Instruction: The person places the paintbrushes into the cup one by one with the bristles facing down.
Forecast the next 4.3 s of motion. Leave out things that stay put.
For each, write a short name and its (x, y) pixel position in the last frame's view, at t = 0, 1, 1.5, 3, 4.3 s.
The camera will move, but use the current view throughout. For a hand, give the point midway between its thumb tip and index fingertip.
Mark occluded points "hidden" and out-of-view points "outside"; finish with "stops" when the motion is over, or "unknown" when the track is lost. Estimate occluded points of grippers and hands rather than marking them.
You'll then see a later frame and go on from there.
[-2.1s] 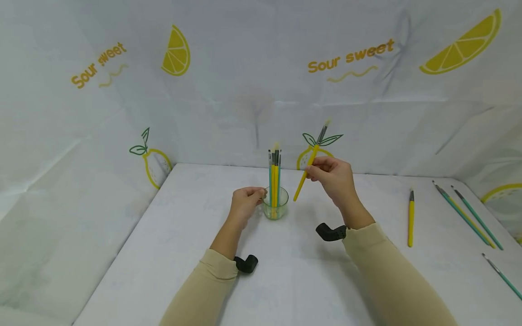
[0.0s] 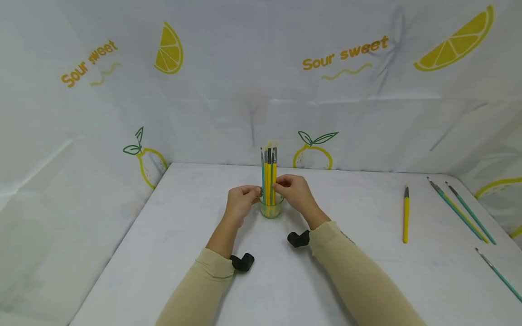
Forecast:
right hand: (280, 185) (279, 187) (299, 180) (418, 211) (409, 210)

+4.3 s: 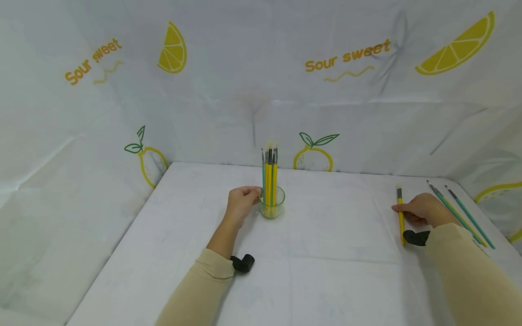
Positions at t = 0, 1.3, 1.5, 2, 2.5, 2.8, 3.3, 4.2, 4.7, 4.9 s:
yellow paintbrush: (401, 215) (367, 175) (351, 168) (320, 161) (306, 154) (290, 162) (285, 171) (278, 177) stops
right hand: (409, 213) (371, 172) (354, 169) (323, 163) (308, 157) (296, 163) (289, 172) (282, 177) stops

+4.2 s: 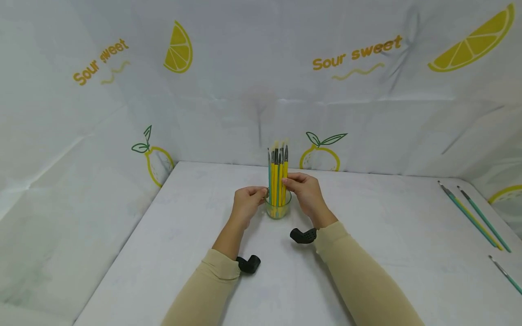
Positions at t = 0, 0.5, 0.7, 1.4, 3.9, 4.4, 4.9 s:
thin teal paintbrush: (509, 279) (509, 279) (509, 279) (509, 279) hidden hidden (478, 267)

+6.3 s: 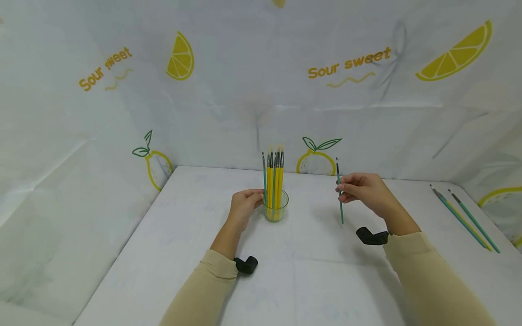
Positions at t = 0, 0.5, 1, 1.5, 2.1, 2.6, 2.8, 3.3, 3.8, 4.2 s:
thin teal paintbrush: (340, 192) (317, 184) (304, 164) (291, 172) (284, 184) stops
right hand: (346, 187) (323, 177) (312, 159) (299, 165) (290, 177) (289, 180) (289, 180) (325, 175) (415, 172) (466, 190)

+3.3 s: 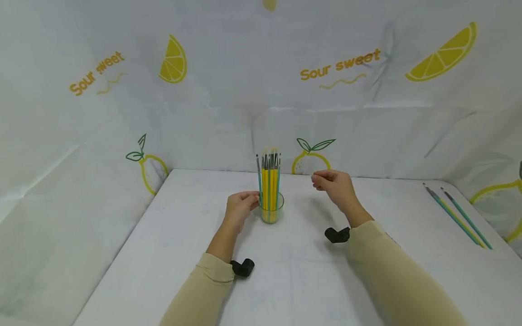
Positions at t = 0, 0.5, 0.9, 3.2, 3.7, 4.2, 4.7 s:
thin teal paintbrush: (467, 217) (467, 217) (467, 217) hidden (467, 211) (442, 197) (407, 186)
right hand: (319, 175) (407, 171) (458, 188) unknown

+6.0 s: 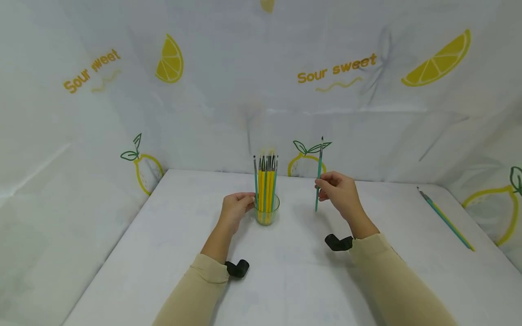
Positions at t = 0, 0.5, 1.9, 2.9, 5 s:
thin teal paintbrush: (319, 174) (305, 168) (277, 183) stops
right hand: (323, 179) (306, 174) (282, 190) (341, 182) unknown

